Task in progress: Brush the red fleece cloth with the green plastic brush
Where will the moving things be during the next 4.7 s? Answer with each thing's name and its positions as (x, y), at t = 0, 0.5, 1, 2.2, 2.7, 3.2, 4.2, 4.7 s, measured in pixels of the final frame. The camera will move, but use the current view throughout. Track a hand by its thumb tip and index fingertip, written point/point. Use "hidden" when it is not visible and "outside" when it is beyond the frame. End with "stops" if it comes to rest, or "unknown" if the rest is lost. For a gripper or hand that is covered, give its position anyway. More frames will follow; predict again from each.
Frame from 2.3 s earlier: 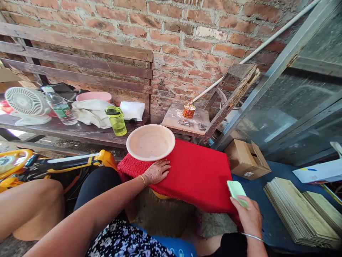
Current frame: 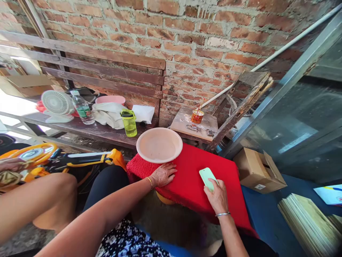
green plastic brush: (208, 178) (225, 180) (240, 182) (192, 152) (211, 168) (235, 188) (204, 171) (226, 173)
right hand: (208, 185)/(209, 179) (221, 183)/(224, 181) (233, 183)/(237, 184) (189, 157)/(192, 155) unknown

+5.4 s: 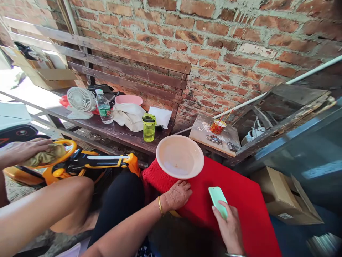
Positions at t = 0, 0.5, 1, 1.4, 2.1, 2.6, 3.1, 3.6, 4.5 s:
green plastic brush: (219, 201) (216, 196) (216, 208) (199, 212) (196, 198) (255, 237) (224, 215) (198, 202) outside
left hand: (189, 196)/(189, 195) (181, 193)/(181, 193) (177, 189)/(178, 190) (177, 187)/(178, 188) (179, 188)/(181, 190) (182, 190)/(183, 192) (186, 191)/(192, 189) (190, 197)/(194, 193) (188, 198)/(191, 189)
right hand: (215, 205)/(218, 201) (208, 198)/(212, 195) (211, 213)/(213, 207) (198, 224)/(197, 213) (197, 211)/(197, 202) (248, 241)/(250, 237) (222, 227)/(223, 219) (200, 214)/(201, 206) outside

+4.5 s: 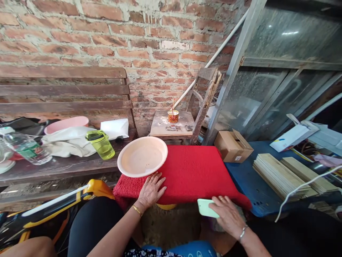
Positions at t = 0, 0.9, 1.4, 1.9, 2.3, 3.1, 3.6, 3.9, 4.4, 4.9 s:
green plastic brush: (209, 208) (254, 195) (242, 186) (232, 179) (230, 169) (232, 172) (236, 179) (207, 173) (225, 173) (185, 171)
right hand: (223, 217)/(209, 208) (256, 203)/(253, 198) unknown

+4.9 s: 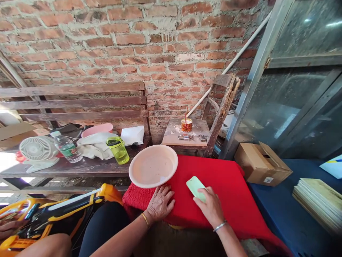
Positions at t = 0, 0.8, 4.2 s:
green plastic brush: (197, 188) (197, 179) (273, 239)
right hand: (197, 198)/(198, 193) (200, 186)/(200, 182) (281, 251)/(275, 244)

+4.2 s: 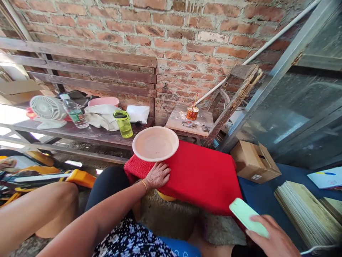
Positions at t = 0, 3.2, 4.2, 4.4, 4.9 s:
green plastic brush: (248, 218) hidden (240, 198) (191, 185) (243, 200)

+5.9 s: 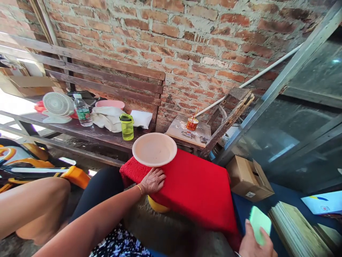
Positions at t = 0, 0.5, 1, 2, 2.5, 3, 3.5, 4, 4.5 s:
green plastic brush: (260, 225) (221, 207) (188, 190) (176, 178) (170, 173) (175, 171) (180, 170) (230, 185) (191, 164)
left hand: (164, 180)/(166, 178) (164, 180)/(166, 178) (166, 186)/(174, 177) (161, 179)/(164, 177) (158, 176)/(165, 172) (164, 182)/(168, 175) stops

